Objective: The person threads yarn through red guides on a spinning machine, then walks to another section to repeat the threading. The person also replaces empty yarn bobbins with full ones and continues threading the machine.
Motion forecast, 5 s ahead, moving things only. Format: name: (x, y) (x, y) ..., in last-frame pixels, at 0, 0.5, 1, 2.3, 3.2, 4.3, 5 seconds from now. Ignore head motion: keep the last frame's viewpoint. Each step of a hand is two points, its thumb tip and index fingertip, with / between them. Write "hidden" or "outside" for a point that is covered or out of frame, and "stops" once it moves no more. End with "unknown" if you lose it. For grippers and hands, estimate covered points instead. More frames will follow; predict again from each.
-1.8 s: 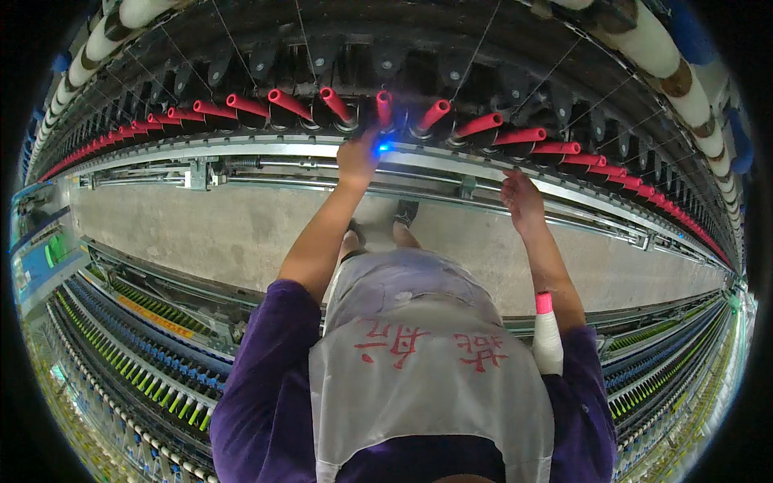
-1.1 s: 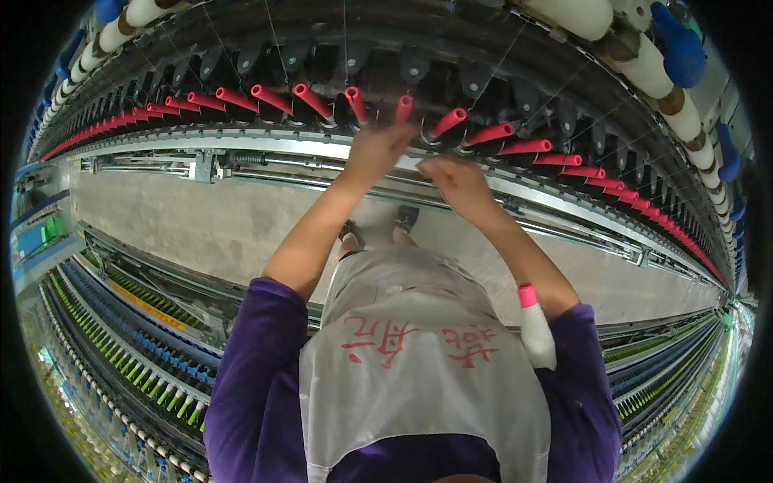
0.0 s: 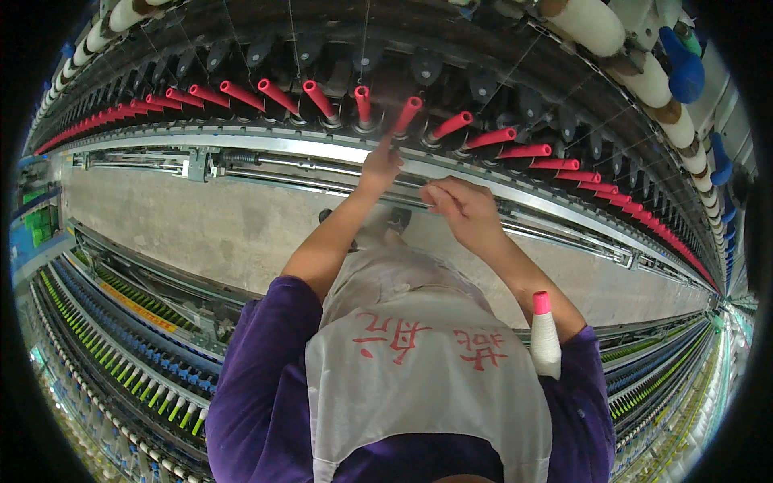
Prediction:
left hand: (397, 158)/(392, 128) (402, 155)/(393, 127) (401, 156)/(396, 133) (487, 13)/outside (333, 194)/(328, 177) (290, 281)/(282, 270) (309, 220)/(306, 226)
right hand: (434, 192)/(427, 191) (399, 179)/(397, 171) (439, 175)/(424, 182) (731, 148)/(733, 143) outside outside outside

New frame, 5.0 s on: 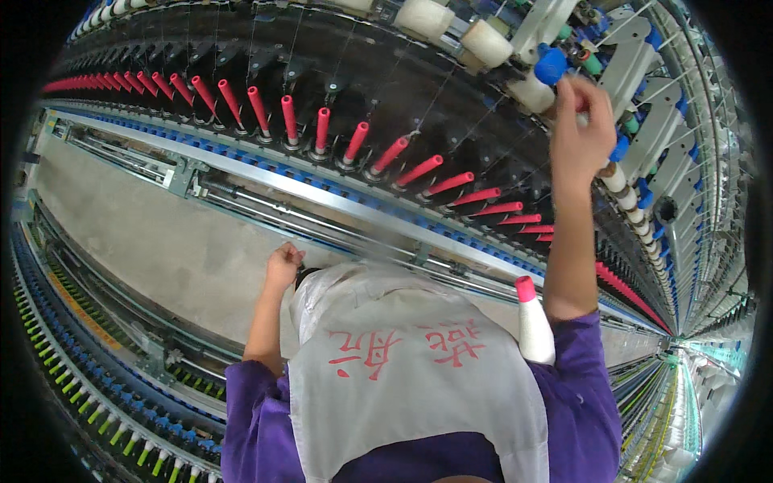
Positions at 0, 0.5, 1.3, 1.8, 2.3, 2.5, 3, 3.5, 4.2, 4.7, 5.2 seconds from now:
left hand: (299, 255)/(295, 260) (281, 239)/(278, 242) (298, 316)/(295, 291) (250, 204)/(262, 212) (241, 285)/(234, 289) (232, 291)/(227, 291) (248, 302)/(249, 299) (154, 295)/(157, 289) (30, 242)/(36, 232) unknown
right hand: (557, 85)/(560, 81) (418, 132)/(424, 136) (417, 191)/(396, 197) (388, 18)/(403, 37) (526, 38)/(525, 36) (517, 37)/(519, 35) (422, 22)/(424, 23) (146, 260)/(151, 259) unknown

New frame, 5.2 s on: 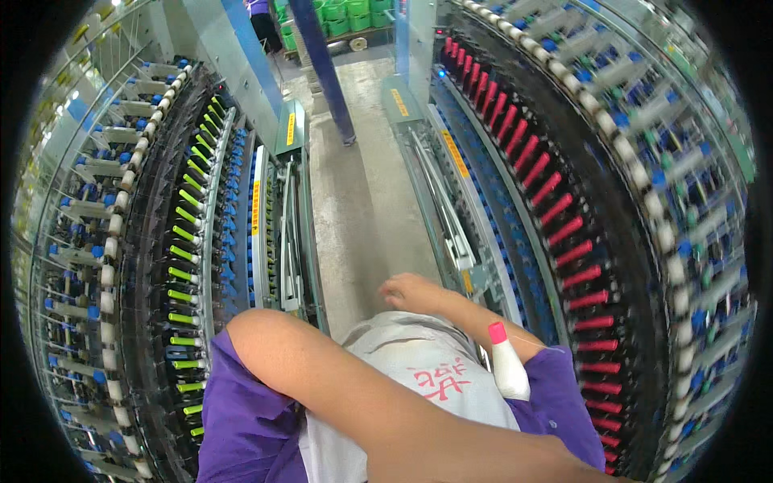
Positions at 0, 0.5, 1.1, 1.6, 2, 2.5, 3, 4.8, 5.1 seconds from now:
pink bobbin tube: hidden (455, 59) (455, 59) (455, 59) (455, 59) (455, 59) (455, 59) (422, 8) (421, 13)
right hand: (385, 308)/(378, 300) (357, 144)/(352, 144) (433, 55)/(432, 58) (460, 49)/(459, 52) (461, 49)/(462, 52) (389, 136)/(391, 140) (413, 112)/(419, 116) (409, 19)/(413, 21) (411, 21)/(416, 22)

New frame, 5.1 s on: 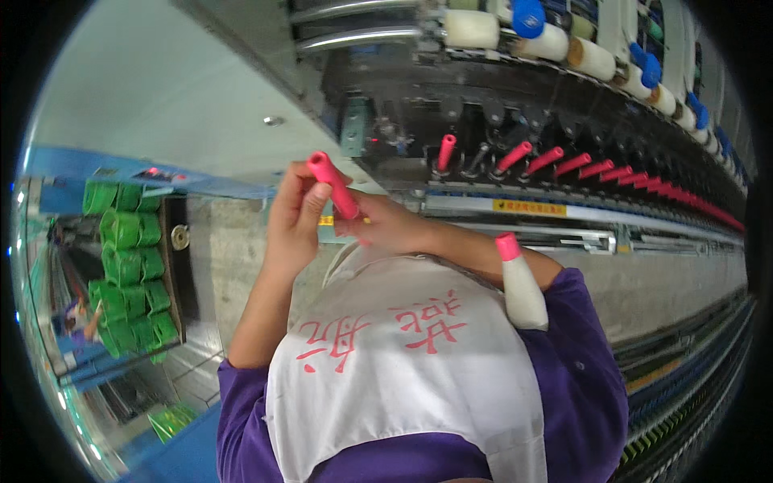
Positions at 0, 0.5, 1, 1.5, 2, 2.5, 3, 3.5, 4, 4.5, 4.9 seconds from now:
pink bobbin tube: (335, 187) (426, 216) (445, 169) (478, 151) stops
left hand: (328, 186)/(330, 165) (412, 242)/(422, 221) (465, 174)/(457, 159) (482, 158)/(472, 155) (448, 201)/(448, 211) (565, 287)/(576, 280) (499, 202)/(500, 197) (467, 187)/(459, 163) (473, 178)/(468, 167) (470, 194)/(459, 170) (473, 186)/(468, 180)
right hand: (341, 226)/(330, 201) (423, 211)/(420, 215) (493, 268)/(495, 267) (510, 265)/(512, 264) (520, 269)/(518, 263) (495, 266)/(491, 258) (492, 227)/(488, 203) (582, 193)/(571, 194) (570, 205)/(560, 206) (565, 203)/(555, 207) (565, 210)/(555, 213)

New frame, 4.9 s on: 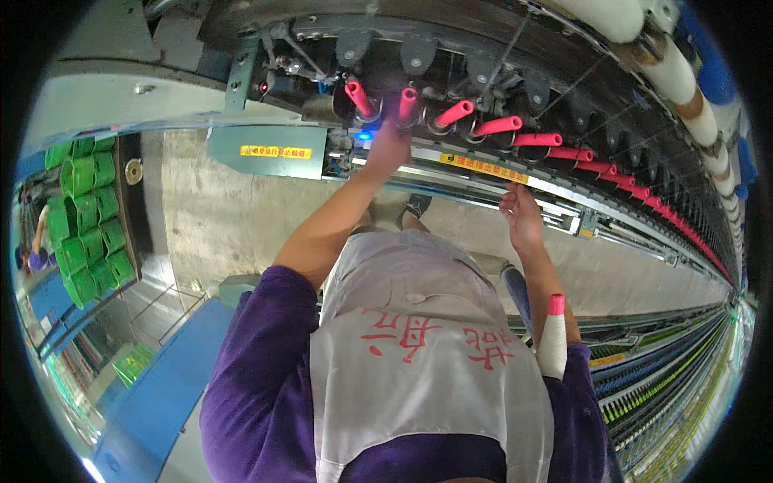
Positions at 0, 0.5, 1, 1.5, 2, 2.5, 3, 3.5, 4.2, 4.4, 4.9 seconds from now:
left hand: (409, 137)/(406, 128) (411, 146)/(420, 129) (406, 145)/(412, 119) (391, 137)/(396, 124) (388, 138)/(394, 131) (409, 102)/(416, 99) (379, 170)/(377, 152) (409, 151)/(399, 119) (402, 148)/(402, 128) (403, 166)/(406, 155) (322, 393)/(372, 399)
right hand: (521, 187)/(508, 186) (547, 184)/(534, 184) (534, 188)/(522, 188) (520, 174)/(505, 178) (522, 165)/(508, 164) (405, 169)/(403, 164) (465, 199)/(454, 191) (437, 191)/(431, 186) (518, 131)/(453, 159) (550, 95)/(508, 91) outside/(296, 459)

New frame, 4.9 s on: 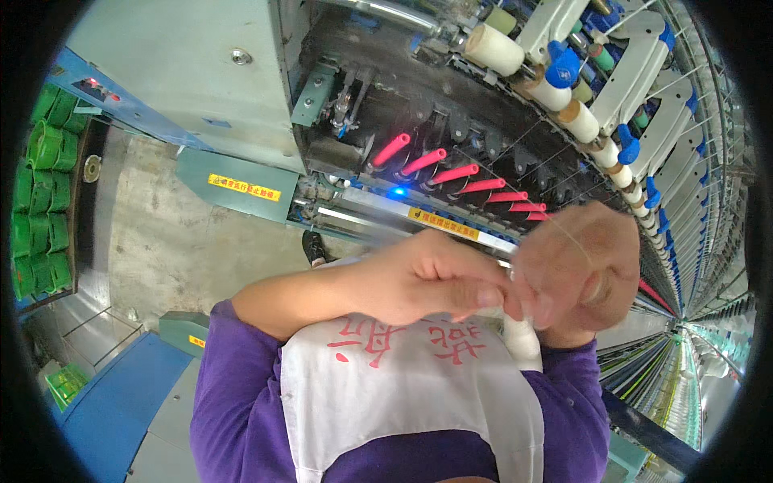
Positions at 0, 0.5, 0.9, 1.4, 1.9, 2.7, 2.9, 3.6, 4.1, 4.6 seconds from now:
left hand: (485, 308)/(505, 312) (465, 279)/(477, 276) (475, 261)/(479, 258) (354, 187)/(354, 184) (375, 172)/(375, 153) (363, 173)/(367, 166) (360, 178)/(361, 174) (330, 197)/(329, 193) (372, 194)/(366, 163) (373, 188)/(369, 159)
right hand: (598, 250)/(565, 258) (571, 64)/(567, 55) (587, 74)/(588, 72) (441, 228)/(436, 225) (486, 216)/(475, 217) (476, 211)/(464, 214) (480, 212)/(468, 214) (462, 202)/(446, 201) (457, 217)/(442, 218) (418, 213)/(408, 217)

